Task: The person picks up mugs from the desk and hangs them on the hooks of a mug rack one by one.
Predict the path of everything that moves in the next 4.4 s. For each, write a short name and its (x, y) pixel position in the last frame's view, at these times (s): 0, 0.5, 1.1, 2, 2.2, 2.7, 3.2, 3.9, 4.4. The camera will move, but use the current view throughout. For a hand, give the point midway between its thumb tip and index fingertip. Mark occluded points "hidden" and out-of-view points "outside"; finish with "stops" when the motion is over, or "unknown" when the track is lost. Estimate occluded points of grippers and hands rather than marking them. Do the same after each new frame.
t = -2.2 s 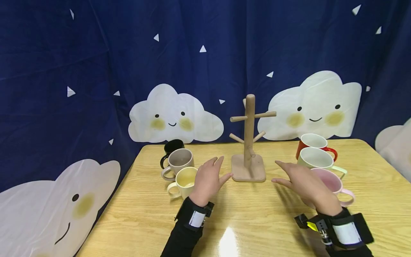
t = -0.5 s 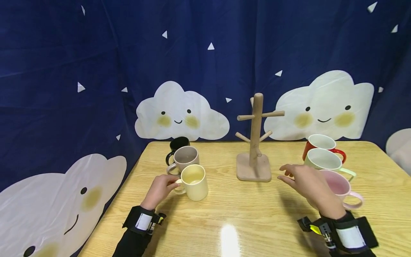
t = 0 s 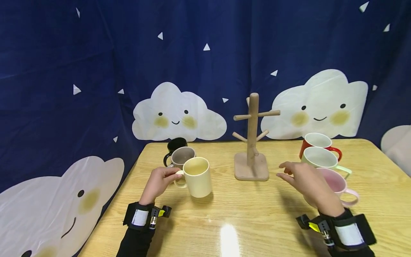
pale yellow mug: (198, 178) (225, 173) (256, 184) (257, 185) (257, 186) (265, 181) (273, 172) (270, 166) (265, 164)
left hand: (185, 174) (211, 167) (239, 171) (239, 174) (239, 175) (226, 163) (214, 164) (216, 167) (216, 168)
right hand: (280, 172) (283, 170) (286, 169) (258, 168) (253, 173) (262, 168) (273, 159) (271, 155) (268, 154)

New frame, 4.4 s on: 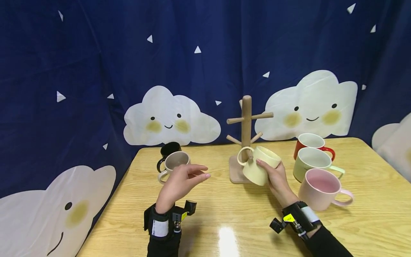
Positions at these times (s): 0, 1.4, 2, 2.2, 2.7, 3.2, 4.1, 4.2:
right hand: (263, 156) (271, 158) (294, 141) (287, 149) (284, 174) (282, 186) (245, 102) (244, 102)

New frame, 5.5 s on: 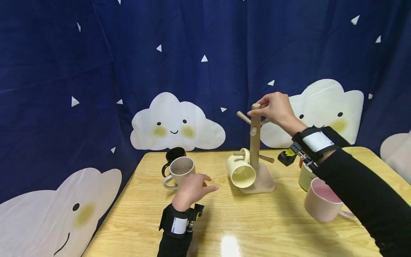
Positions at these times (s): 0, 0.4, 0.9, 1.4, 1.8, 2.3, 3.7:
pale yellow mug: (241, 171) (235, 164) stops
gray-beige mug: (182, 168) (182, 168) (182, 168) (182, 168) (182, 168) (182, 168) (185, 176)
left hand: (217, 185) (216, 185) (216, 185) (216, 185) (216, 184) (216, 183) (175, 179)
right hand: (256, 111) (253, 112) (250, 111) (269, 136) (280, 161) (273, 176) (276, 187)

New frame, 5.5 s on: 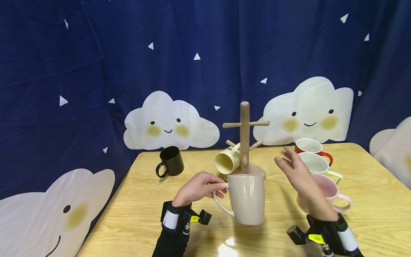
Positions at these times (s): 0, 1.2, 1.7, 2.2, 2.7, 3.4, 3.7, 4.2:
gray-beige mug: (247, 198) (254, 183) (265, 173) (265, 174) (263, 171) (256, 171) (257, 171) (248, 174)
left hand: (229, 187) (213, 167) (202, 163) (204, 164) stops

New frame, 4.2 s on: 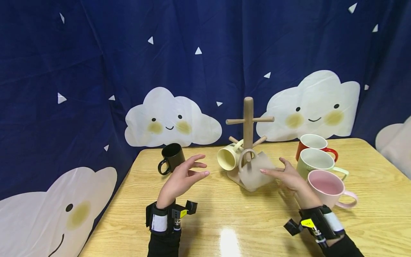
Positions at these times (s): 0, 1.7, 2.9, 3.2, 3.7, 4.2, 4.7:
left hand: (209, 163) (198, 178) (201, 180) unknown

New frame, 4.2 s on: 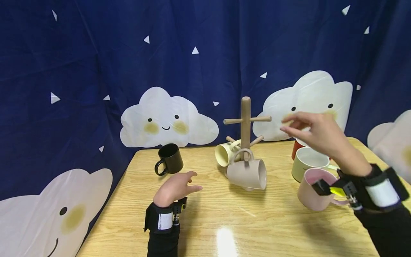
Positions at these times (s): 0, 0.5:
right hand: (282, 128) (242, 99)

